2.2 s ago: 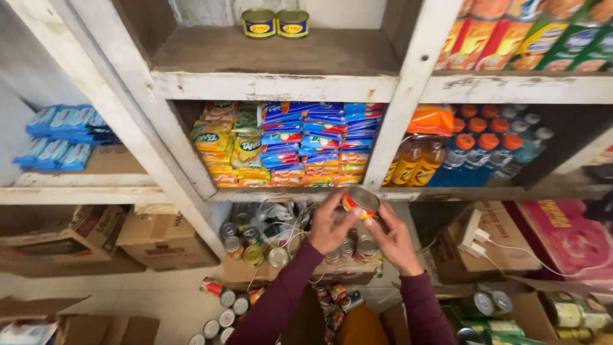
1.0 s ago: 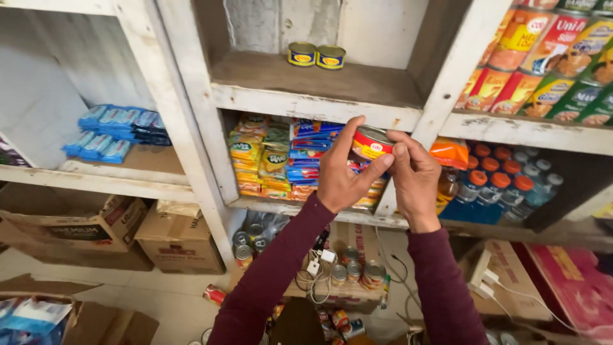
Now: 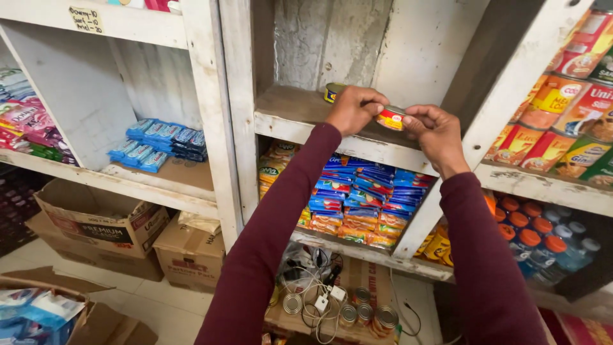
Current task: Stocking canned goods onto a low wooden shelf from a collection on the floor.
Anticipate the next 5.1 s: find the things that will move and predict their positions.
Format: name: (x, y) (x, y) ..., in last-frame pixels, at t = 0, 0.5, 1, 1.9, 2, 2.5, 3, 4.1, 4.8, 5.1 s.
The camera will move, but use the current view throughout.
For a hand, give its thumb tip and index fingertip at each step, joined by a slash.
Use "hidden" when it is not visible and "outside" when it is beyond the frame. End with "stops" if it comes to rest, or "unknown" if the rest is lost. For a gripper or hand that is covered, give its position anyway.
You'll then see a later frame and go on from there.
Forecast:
short red and yellow can: (386, 319) (386, 319) (386, 319) (386, 319) (386, 319) (386, 319) (386, 319) (390, 325) (396, 320) (401, 303)
short red, white and yellow can: hidden hidden hidden hidden hidden hidden hidden hidden (369, 304) (379, 290)
right hand: (405, 119)/(406, 113) (406, 115)/(406, 111) (406, 110)/(405, 108) (403, 109)/(405, 106) (404, 109)/(406, 106) (423, 125)/(420, 113) (380, 338)/(379, 328) (383, 344)/(401, 330) (390, 321)/(399, 317) (409, 306)/(401, 301)

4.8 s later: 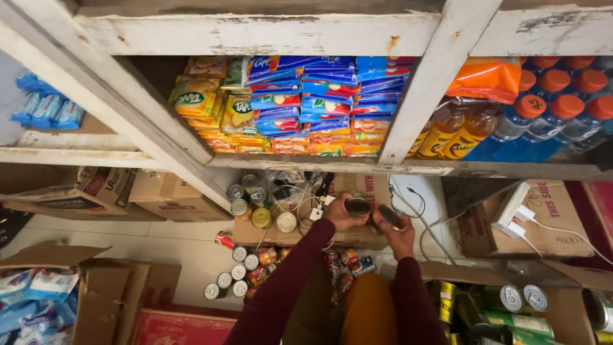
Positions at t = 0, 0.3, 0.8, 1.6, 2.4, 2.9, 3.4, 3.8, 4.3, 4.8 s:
short red and yellow can: (387, 217) (389, 203) (385, 201) (392, 196) (339, 183) (308, 131) (291, 123) (294, 139) (310, 149) (309, 147)
short red, white and yellow can: (357, 206) (363, 195) (358, 192) hidden (333, 248) stops
left hand: (367, 219)/(357, 199) (368, 204)/(366, 194) (361, 196)/(362, 194) (361, 205)/(352, 178) (349, 216)/(323, 178) (247, 126)/(265, 108) (281, 97)/(285, 69) (289, 168)/(282, 98) (254, 122)/(293, 120) (311, 203)/(249, 121)
right hand: (381, 219)/(391, 212) (398, 205)/(390, 200) (386, 205)/(392, 191) (399, 201)/(398, 189) (367, 183)/(363, 166) (335, 135)/(335, 111) (262, 174)/(298, 77) (272, 175)/(289, 104) (286, 189)/(310, 115) (350, 123)/(320, 119)

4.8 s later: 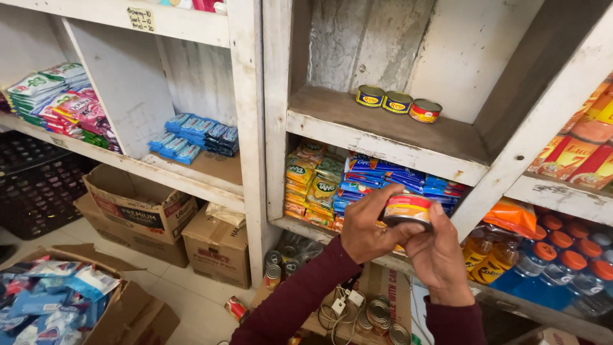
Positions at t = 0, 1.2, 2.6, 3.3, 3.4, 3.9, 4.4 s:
short red and yellow can: (408, 211) (424, 153) (446, 127) (449, 122) stops
left hand: (421, 231)/(398, 184) (413, 158)/(411, 144) (432, 111)/(439, 109) (416, 104)/(421, 108) (416, 104)/(420, 107) (429, 110)/(431, 109) (440, 107)/(438, 108)
right hand: (438, 203)/(416, 198) (438, 158)/(444, 136) (457, 129)/(460, 126) (461, 122)/(463, 120) (460, 123)/(464, 120) (456, 121)/(459, 117) (464, 125)/(465, 117)

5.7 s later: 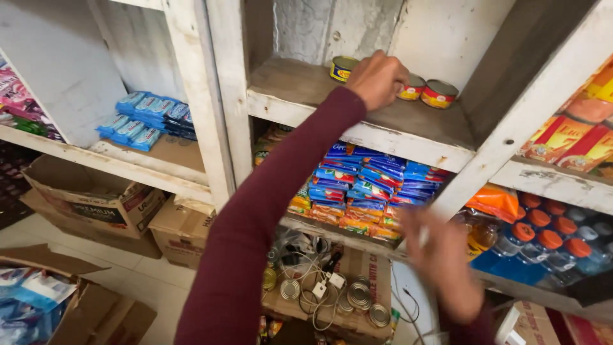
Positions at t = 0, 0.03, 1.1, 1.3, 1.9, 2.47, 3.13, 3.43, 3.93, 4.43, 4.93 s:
short red, white and yellow can: (359, 294) (359, 294) (359, 294) (359, 294) (359, 294) (359, 294) (359, 294) (359, 294) (359, 294) (362, 285) (369, 307)
blue and yellow Reno can: (343, 69) (343, 69) (343, 69) (343, 69) (340, 71) (348, 74) (350, 66) (355, 78) stops
blue and yellow Reno can: (360, 68) (360, 68) (360, 68) (361, 70) (362, 75) (371, 79) (375, 71) (386, 84) stops
left hand: (400, 83)/(404, 80) (401, 82)/(405, 80) (402, 84)/(407, 84) (397, 66)/(402, 65) (335, 66)/(335, 61) (342, 68)/(343, 69) (342, 66)/(344, 52) (347, 61)/(348, 44) (354, 266)/(359, 257) (361, 303)/(371, 281) (372, 311)/(371, 297)
right hand: (405, 222)/(405, 216) (409, 196)/(409, 192) (439, 92)/(439, 87) (439, 95)/(438, 87) (377, 78)/(376, 71) (387, 80)/(383, 79) (388, 74)/(386, 66) (414, 119)/(414, 109) (397, 312)/(396, 308) (356, 339)/(354, 332) (385, 308)/(376, 299)

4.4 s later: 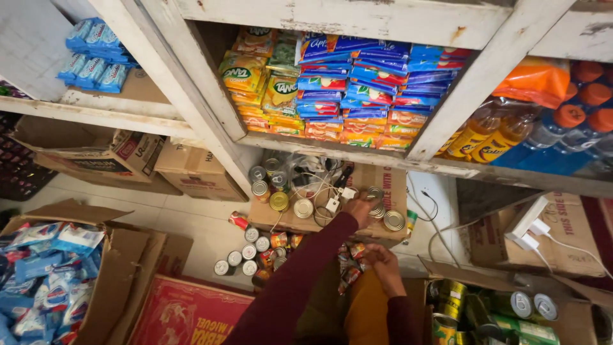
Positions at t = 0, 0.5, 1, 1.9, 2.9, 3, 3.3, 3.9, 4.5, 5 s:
short red, white and yellow can: (374, 202) (381, 223) (384, 220) (387, 215) (375, 213) (370, 213) (363, 214) (345, 216) (345, 187) outside
left hand: (372, 221)/(381, 198) (380, 229)/(379, 215) (380, 203)/(384, 215) (371, 202)/(385, 197) (364, 211)/(369, 198) (350, 202)/(364, 199) (328, 202)/(354, 206) (313, 199)/(331, 201) (325, 199)/(329, 180) (241, 2)/outside
right hand: (368, 253)/(367, 246) (395, 224)/(386, 216) (402, 219)/(390, 211) (420, 212)/(401, 212) (393, 220)/(386, 205) (387, 222)/(380, 205) (393, 218)/(378, 202) (353, 219)/(351, 204) (362, 205)/(361, 189) (310, 7)/outside

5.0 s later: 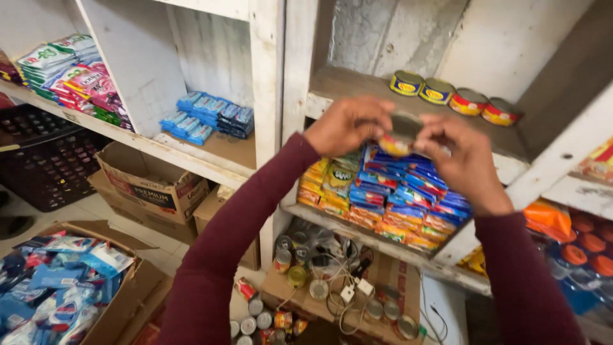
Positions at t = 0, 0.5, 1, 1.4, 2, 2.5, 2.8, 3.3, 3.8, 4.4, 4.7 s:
short red, white and yellow can: (400, 135) (377, 90) (371, 85) (370, 78) (370, 75) (373, 75) (374, 73) (381, 80) (381, 80) hidden hidden
left hand: (379, 133)/(386, 127) (363, 80)/(369, 78) (359, 76)/(361, 73) (358, 59)/(359, 57) (360, 57)/(359, 56) (360, 67)/(363, 64) (357, 68)/(363, 61) (373, 64)/(369, 67) (413, 142)/(398, 120) (417, 147)/(402, 123) (412, 146)/(401, 122)
right hand: (421, 145)/(421, 140) (389, 91)/(391, 88) (388, 82)/(385, 76) (386, 75)/(383, 71) (385, 73)/(383, 69) (388, 74)/(386, 69) (393, 72)/(388, 66) (459, 140)/(460, 142) (405, 317)/(405, 312) outside/(424, 342) (399, 344)/(429, 342)

